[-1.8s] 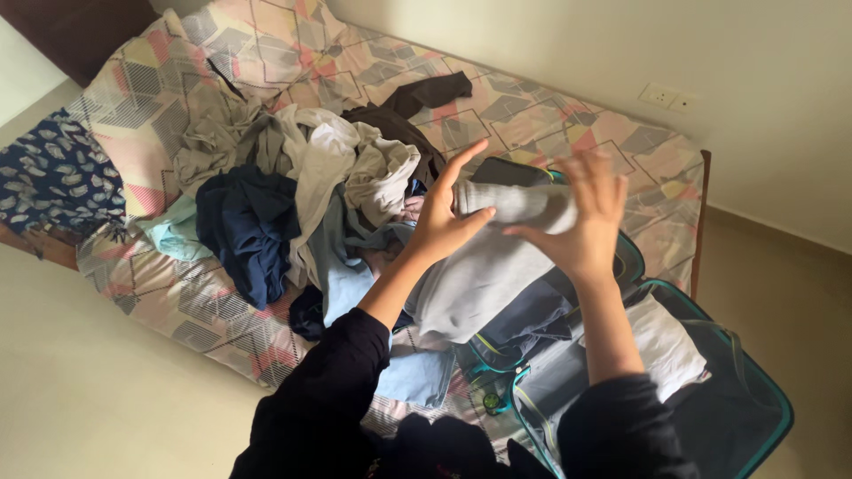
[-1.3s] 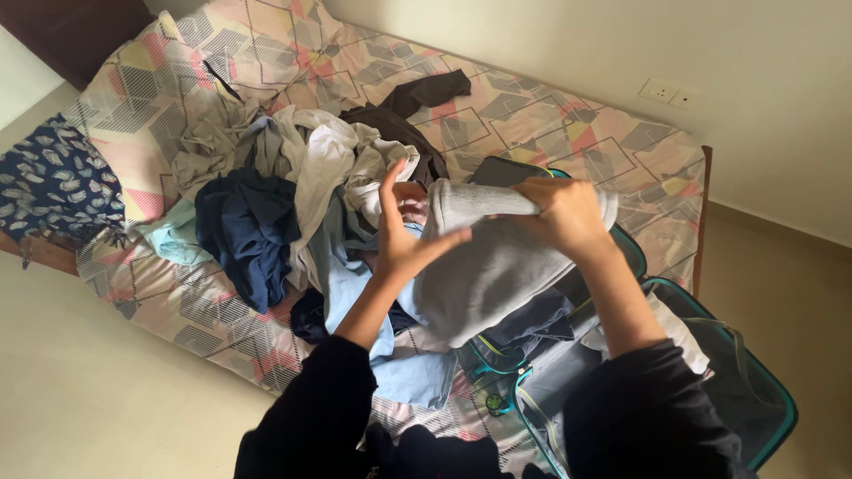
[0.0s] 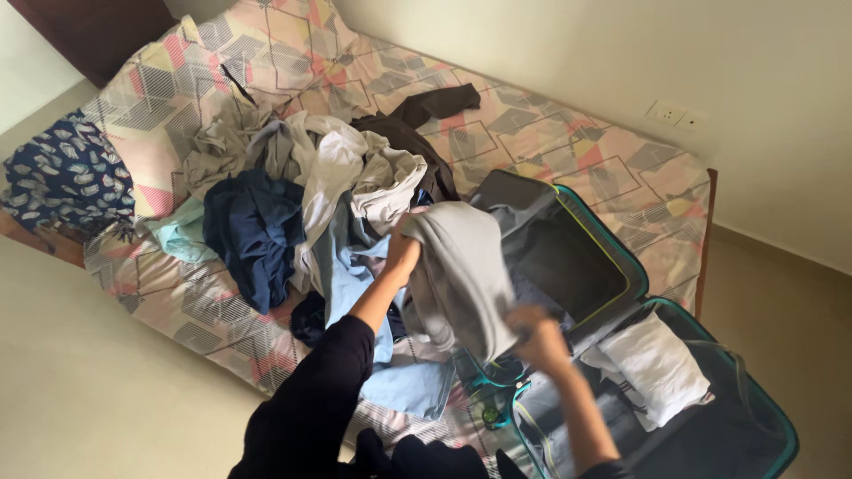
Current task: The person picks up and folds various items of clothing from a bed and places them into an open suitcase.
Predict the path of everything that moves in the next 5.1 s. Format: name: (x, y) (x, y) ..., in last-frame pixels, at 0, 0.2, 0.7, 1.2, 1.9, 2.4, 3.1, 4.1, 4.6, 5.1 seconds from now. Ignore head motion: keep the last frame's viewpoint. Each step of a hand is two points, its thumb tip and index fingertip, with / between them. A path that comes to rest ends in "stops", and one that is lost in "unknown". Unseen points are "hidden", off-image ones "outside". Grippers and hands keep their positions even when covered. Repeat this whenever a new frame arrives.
light grey sweatpants: (459, 273) (469, 280) (473, 311) (474, 328) (488, 344) (501, 325) (533, 295) (591, 268) (569, 270) (569, 270)
left hand: (417, 223)/(421, 217) (439, 237)/(452, 220) (425, 275)/(422, 260) (433, 255)/(442, 251) (452, 307)/(459, 319) (464, 286)/(459, 272) (490, 262)/(488, 231) (463, 258)/(461, 256) (448, 257)/(448, 257) (448, 265)/(448, 263)
right hand: (519, 343)/(512, 322) (512, 324)/(506, 310) (531, 287)/(528, 282) (532, 298)/(502, 293) (546, 328)/(527, 330) (533, 331)/(535, 318) (559, 302)/(551, 295) (599, 253)/(592, 251) (585, 269)/(582, 269) (545, 283)/(542, 279)

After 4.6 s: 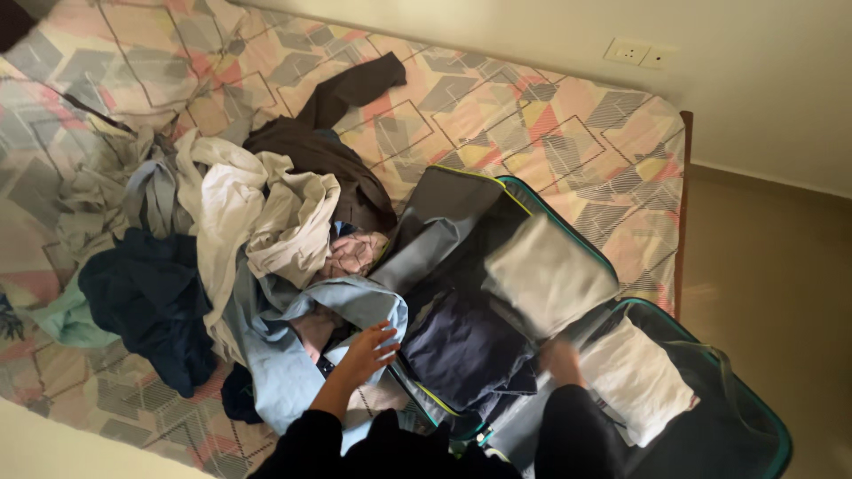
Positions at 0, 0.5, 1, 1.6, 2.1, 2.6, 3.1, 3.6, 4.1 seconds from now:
beige trousers: (293, 224) (293, 224) (293, 224) (293, 224) (293, 224) (293, 224) (294, 251) (372, 298) (482, 356)
left hand: (385, 329)/(388, 320) (386, 342)/(389, 331) (327, 394)/(334, 390) (277, 373)/(269, 358) (265, 317)/(256, 306) (276, 252)/(255, 227) (315, 330)/(322, 323) (334, 426)/(343, 407) (365, 328)/(382, 324)
right hand: (551, 319)/(548, 317) (505, 347)/(501, 340) (410, 376)/(406, 373) (366, 364)/(364, 362) (329, 329)/(332, 322) (323, 317)/(321, 313) (357, 274)/(370, 277) (393, 307)/(391, 296) (504, 402)/(504, 382)

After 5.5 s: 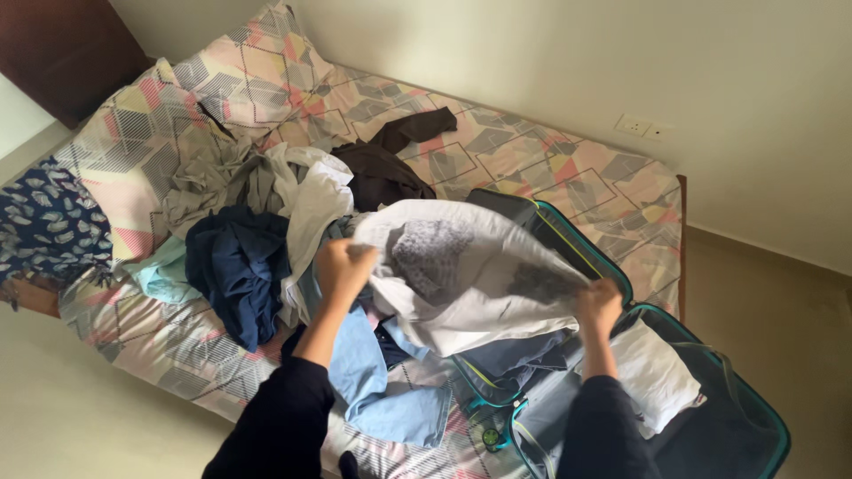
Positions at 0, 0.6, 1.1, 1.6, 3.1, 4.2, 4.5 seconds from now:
beige trousers: (466, 277) (483, 327) (507, 315) (473, 284) (455, 319) (486, 284) (485, 316)
left hand: (374, 249)/(365, 250) (434, 327)/(413, 298) (403, 268)/(404, 256) (357, 219)/(370, 212) (397, 291)/(390, 277) (485, 269)/(490, 249) (493, 297)/(502, 268)
right hand: (588, 287)/(592, 283) (552, 273)/(553, 242) (622, 263)/(627, 248) (625, 305)/(611, 274) (543, 297)/(534, 301) (489, 283)/(499, 257) (510, 282)/(500, 260)

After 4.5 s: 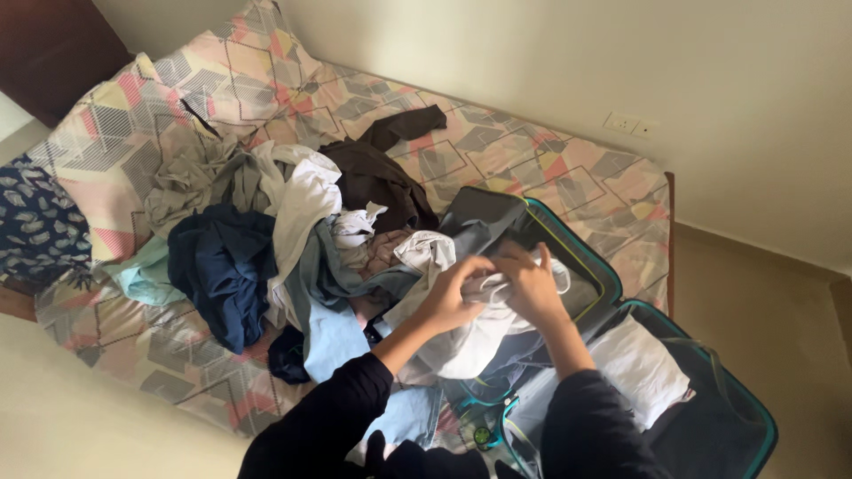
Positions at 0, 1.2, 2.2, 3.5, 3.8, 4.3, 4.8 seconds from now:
beige trousers: (477, 317) (620, 207) (468, 296) (459, 274) (458, 277) (465, 284) (473, 293)
left hand: (482, 298)/(491, 269) (491, 313)/(490, 312) (457, 248)/(454, 252) (443, 198)/(455, 205) (441, 202)/(447, 216) (445, 210)/(453, 222) (466, 235)/(441, 259)
right hand: (499, 283)/(490, 261) (796, 66)/(817, 35) (529, 291)/(513, 290) (517, 255)/(500, 251) (530, 248)/(515, 245) (536, 251)/(527, 240) (538, 248)/(511, 243)

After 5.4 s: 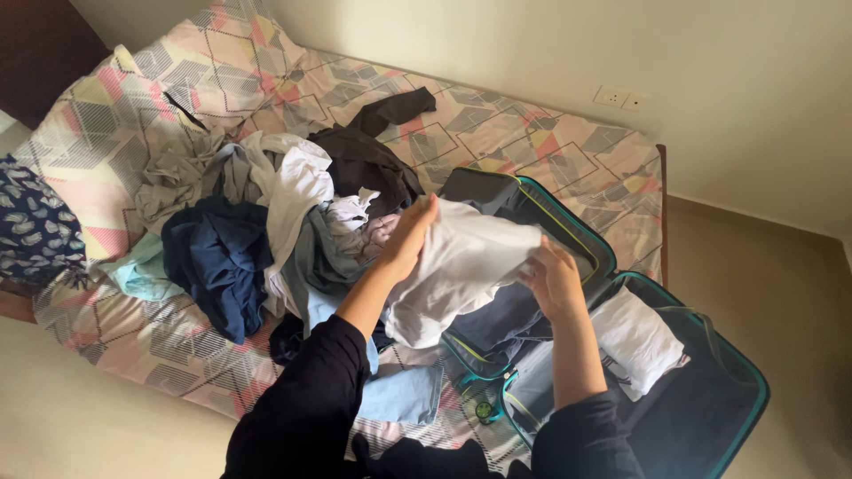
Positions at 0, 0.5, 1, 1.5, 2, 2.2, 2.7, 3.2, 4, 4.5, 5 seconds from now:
beige trousers: (455, 266) (476, 266) (473, 266) (476, 266) (476, 300) (476, 317) (479, 290) (487, 268) (462, 278) (451, 306) (467, 296)
left hand: (431, 196)/(433, 218) (422, 192)/(432, 199) (438, 232)/(440, 215) (443, 244)/(438, 231) (452, 282)/(454, 256) (440, 294)/(398, 240) (443, 293)/(440, 276) (443, 271)/(441, 254) (433, 230)/(433, 228) (448, 245)/(451, 238) (433, 241)/(429, 231)
right hand: (537, 243)/(525, 236) (559, 228)/(529, 224) (544, 230)/(533, 226) (528, 249)/(537, 234) (468, 279)/(477, 254) (473, 283)/(479, 266) (493, 256)/(500, 240) (522, 248)/(542, 232) (515, 318)/(509, 315) (477, 296)/(477, 280) (512, 278)/(503, 268)

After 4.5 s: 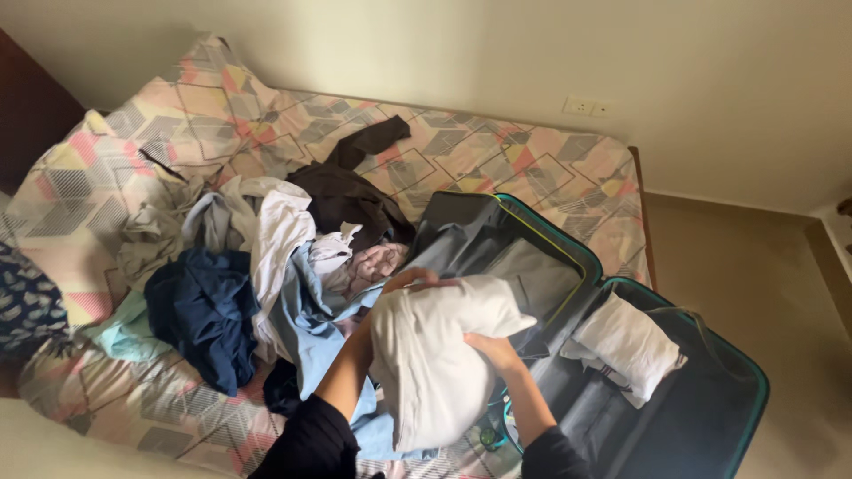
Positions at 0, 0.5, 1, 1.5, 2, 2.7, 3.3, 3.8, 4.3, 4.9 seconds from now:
beige trousers: (439, 353) (455, 340) (474, 322) (486, 297) (500, 307) (530, 286) (547, 267) (544, 274) (536, 291) (531, 284)
grey suitcase divider flap with yellow trim: (450, 237) (450, 237) (450, 237) (450, 237) (450, 237) (450, 237) (450, 237) (450, 237) (449, 240) (442, 253)
left hand: (428, 292)/(430, 284) (414, 287)/(410, 275) (449, 325)/(453, 324) (457, 299)/(445, 297) (472, 316)/(469, 300) (484, 289)/(466, 280) (431, 300)/(417, 293) (426, 297)/(429, 284) (401, 277)/(404, 270) (424, 312)/(422, 298)
right hand: (466, 337)/(465, 318) (497, 317)/(488, 306) (521, 301)/(517, 294) (503, 309)/(524, 289) (507, 322)/(511, 314) (537, 302)/(550, 292) (546, 284)/(559, 275) (543, 289)/(554, 284) (537, 305)/(552, 298) (536, 303)/(544, 296)

